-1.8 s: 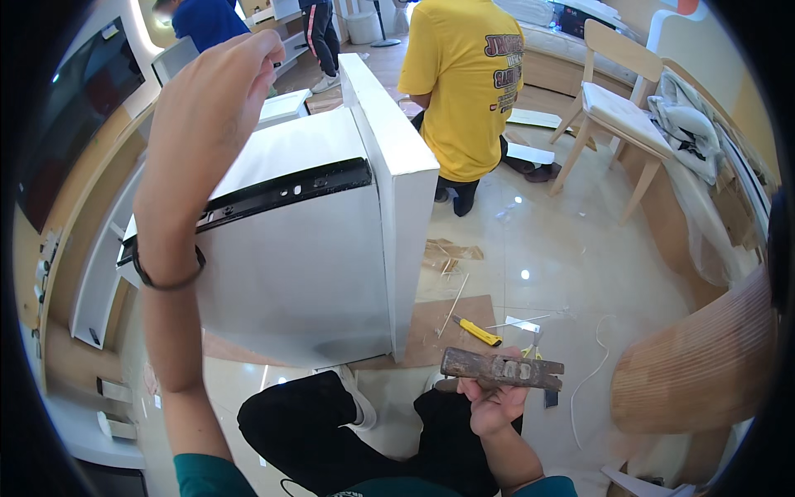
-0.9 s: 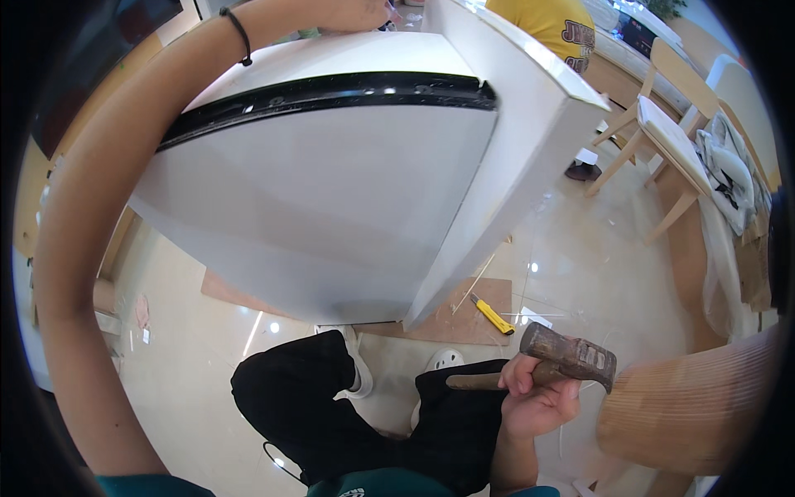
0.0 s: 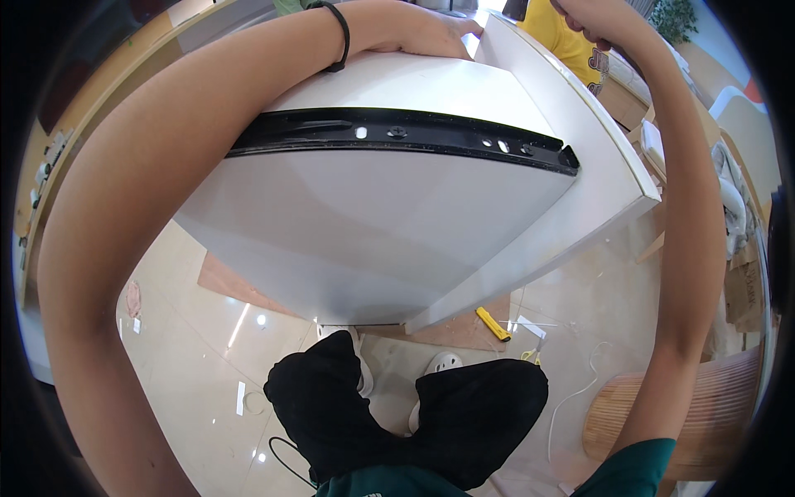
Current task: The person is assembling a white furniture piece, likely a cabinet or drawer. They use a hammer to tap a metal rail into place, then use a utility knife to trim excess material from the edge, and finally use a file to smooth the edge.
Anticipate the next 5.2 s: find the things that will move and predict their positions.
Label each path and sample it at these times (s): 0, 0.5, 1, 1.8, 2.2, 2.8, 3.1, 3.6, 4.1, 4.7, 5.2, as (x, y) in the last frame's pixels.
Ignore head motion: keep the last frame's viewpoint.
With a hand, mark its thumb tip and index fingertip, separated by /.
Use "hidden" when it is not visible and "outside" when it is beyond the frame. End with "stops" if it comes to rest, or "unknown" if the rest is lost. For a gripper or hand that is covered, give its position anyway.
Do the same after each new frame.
white drawer with black metal rail: (404, 193) (407, 188) (408, 191) (404, 193) (403, 190) (415, 189) (416, 186) (409, 186) (397, 191) (421, 177) (378, 194)
claw hammer with wooden handle: (565, 10) outside outside (557, 13) (542, 26) (576, 32) (601, 26) (603, 52) (552, 315) (482, 376) (478, 394)
left hand: (475, 76)/(467, 29) (480, 64)/(468, 6) (482, 69)/(462, 1) (490, 70)/(483, 0) (484, 72)/(487, 6) (505, 68)/outside (502, 62)/outside (490, 64)/outside (502, 28)/(533, 22) (509, 25)/(489, 7) (444, 4)/outside
right hand: outside/(563, 2) outside outside outside/(566, 3) outside/(569, 3) outside outside outside/(599, 18) (569, 296)/(550, 303) (480, 376)/(488, 377) (475, 381)/(485, 381)

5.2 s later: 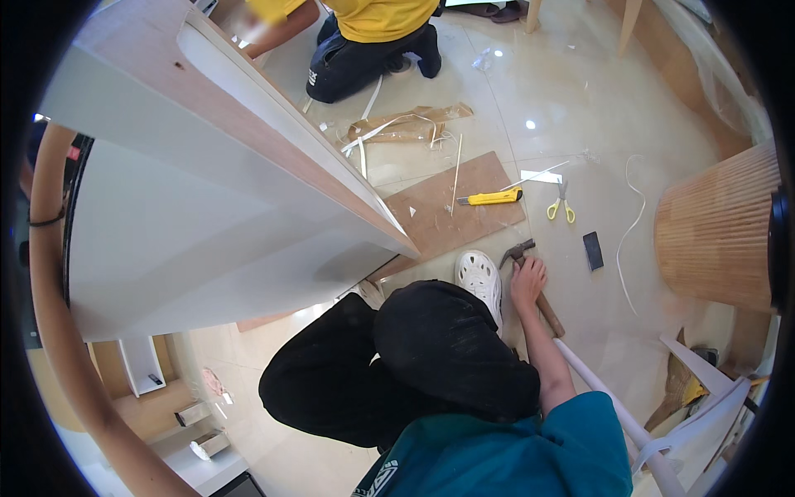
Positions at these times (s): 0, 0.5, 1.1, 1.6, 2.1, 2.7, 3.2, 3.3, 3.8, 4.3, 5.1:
white drawer with black metal rail: (211, 199) (231, 191) (269, 174) (243, 158) (196, 205) (215, 257) (229, 264) (233, 255) (250, 237) (239, 244) (249, 252)
claw hammer with wooden handle: (528, 276) (475, 288) hidden hidden hidden hidden hidden hidden hidden hidden hidden
left hand: (128, 38)/(140, 27) (98, 97)/(111, 79) (147, 339)/(151, 319) (109, 234)/(132, 197) (103, 271)/(115, 244) (94, 298)/(105, 278) (98, 306)/(108, 286) (101, 299)/(111, 279) (112, 289)/(124, 268) (104, 269)/(116, 251) (115, 276)/(126, 260)
right hand: (517, 265)/(527, 260) (416, 205)/(429, 145) (348, 105)/(375, 44) (356, 69)/(372, 22) (356, 208)/(367, 109) (319, 299)/(319, 288) (313, 307)/(310, 303) (317, 304)/(314, 296) (338, 286)/(334, 270) (308, 296)/(309, 284) (355, 312)/(363, 300)

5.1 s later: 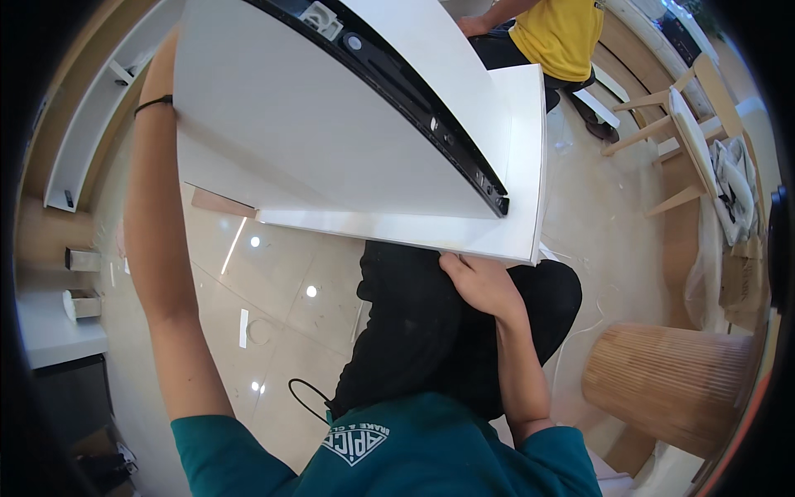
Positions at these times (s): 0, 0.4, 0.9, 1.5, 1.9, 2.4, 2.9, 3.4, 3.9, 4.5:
white drawer with black metal rail: (366, 130) (339, 139) (335, 144) (370, 146) (339, 167) (327, 182) (329, 175) (333, 180) (340, 179) (341, 182)
claw hammer with wooden handle: hidden hidden hidden hidden (503, 301) (544, 273) (601, 296) (606, 289) (589, 319) (556, 367)
left hand: (177, 20)/(196, 21) (157, 26)/(176, 27) (147, 37)/(166, 40) (275, 342)/(227, 253) (468, 311)/(468, 291) (471, 308)/(489, 300) (483, 300)/(503, 298) (479, 307)/(504, 303) (459, 314)/(455, 326) (461, 305)/(458, 315)
right hand: (441, 260)/(437, 253) (384, 277)/(389, 252) (384, 294)/(393, 264) (525, 272)/(536, 253) (494, 304)/(509, 304) (546, 270)/(543, 267) (572, 308)/(566, 305) (557, 309)/(570, 296) (552, 340)/(574, 298) (533, 354)/(554, 335)

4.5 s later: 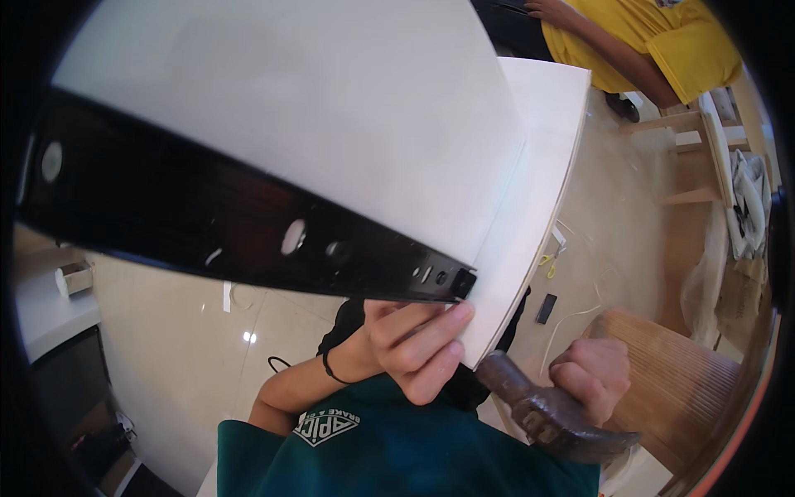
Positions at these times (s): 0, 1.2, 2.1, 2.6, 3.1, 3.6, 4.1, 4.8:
white drawer with black metal rail: (317, 155) (301, 126) (325, 95) (324, 128) (324, 116) (281, 127) (343, 96) (339, 90)
claw hammer with wooden handle: (553, 410) (646, 227) (554, 157) (511, 240) (489, 266) (497, 258) hidden hidden
left hand: (456, 331)/(450, 353) (474, 323)/(505, 349) (417, 284)/(442, 303) (416, 291)/(439, 317) (456, 320)/(432, 304) (477, 303)/(482, 291) (505, 293)/(503, 284) (504, 338)/(495, 324)
right hand: (530, 392)/(557, 371) (654, 240)/(622, 221) (566, 161)/(582, 139) (512, 246)/(521, 242) (486, 273)/(497, 270) (505, 250)/(518, 245) (568, 183)/(556, 162) (574, 188)/(563, 177)

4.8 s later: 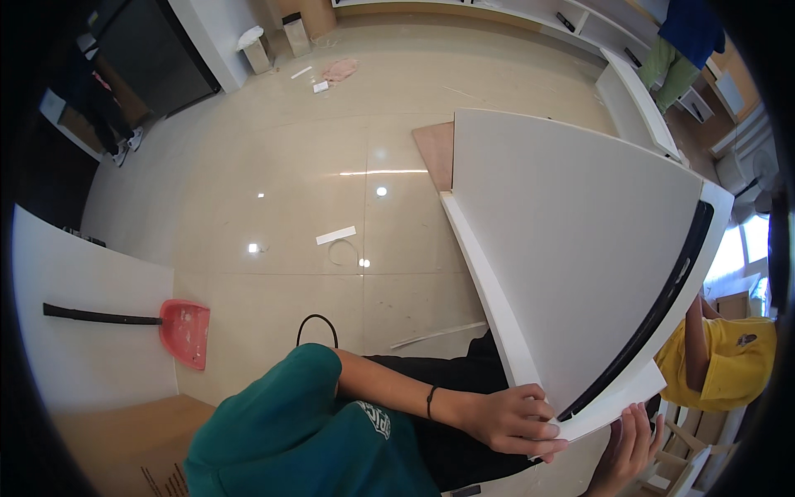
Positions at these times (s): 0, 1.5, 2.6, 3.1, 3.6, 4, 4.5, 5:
white drawer with black metal rail: (578, 267) (626, 285) (607, 288) (616, 287) (602, 270) (600, 270) (584, 274) (582, 274)
yellow utility knife: (552, 425) (552, 425) (555, 411) (650, 424) (673, 411) (677, 397) (664, 413) (650, 421)
left hand: (549, 458)/(565, 443) (533, 426)/(532, 391) (525, 439)/(541, 421) (531, 446)/(550, 428) (529, 447)/(548, 439) (535, 453)/(554, 443) (537, 459)/(549, 449) (537, 459)/(551, 449)
right hand: (624, 420)/(628, 410) (574, 400)/(573, 392) (540, 405)/(550, 403) (629, 409)/(642, 404) (656, 402)/(666, 396) (663, 391)/(676, 380) (657, 399)/(669, 386) (637, 414)/(650, 398)

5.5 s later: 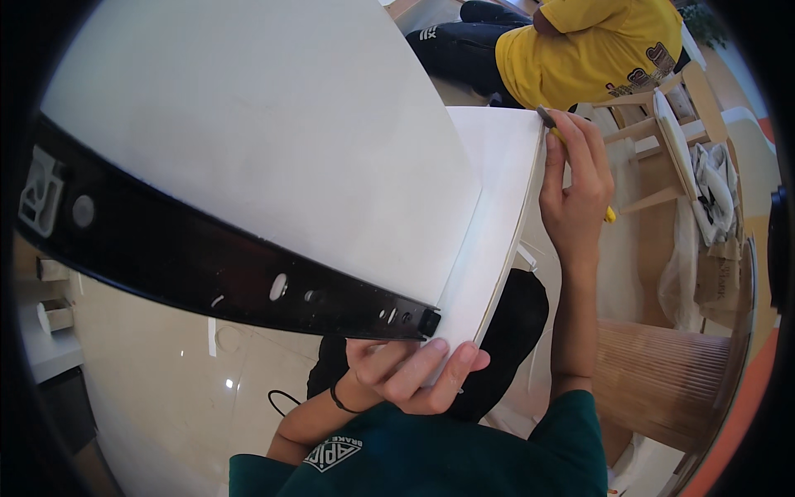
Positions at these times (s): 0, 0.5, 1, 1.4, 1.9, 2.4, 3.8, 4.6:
white drawer with black metal rail: (292, 174) (299, 193) (292, 190) (289, 166) (291, 181) (295, 181) (299, 141) (292, 158)
yellow utility knife: (574, 162) (566, 217) (528, 285) (566, 156) (562, 178) (547, 271) (574, 196) (548, 159)
left hand: (479, 359)/(473, 353) (482, 359)/(469, 352) (483, 355)/(472, 350) (480, 352)/(469, 346) (481, 355)/(468, 348) (482, 351)/(469, 344) (462, 342)/(451, 339) (457, 345)/(450, 342)
right hand: (558, 138)/(551, 113) (545, 194)/(538, 169) (518, 273)/(510, 250) (564, 153)/(562, 121) (549, 154)/(542, 128) (521, 254)/(512, 226) (575, 174)/(586, 170) (555, 162)/(571, 130)

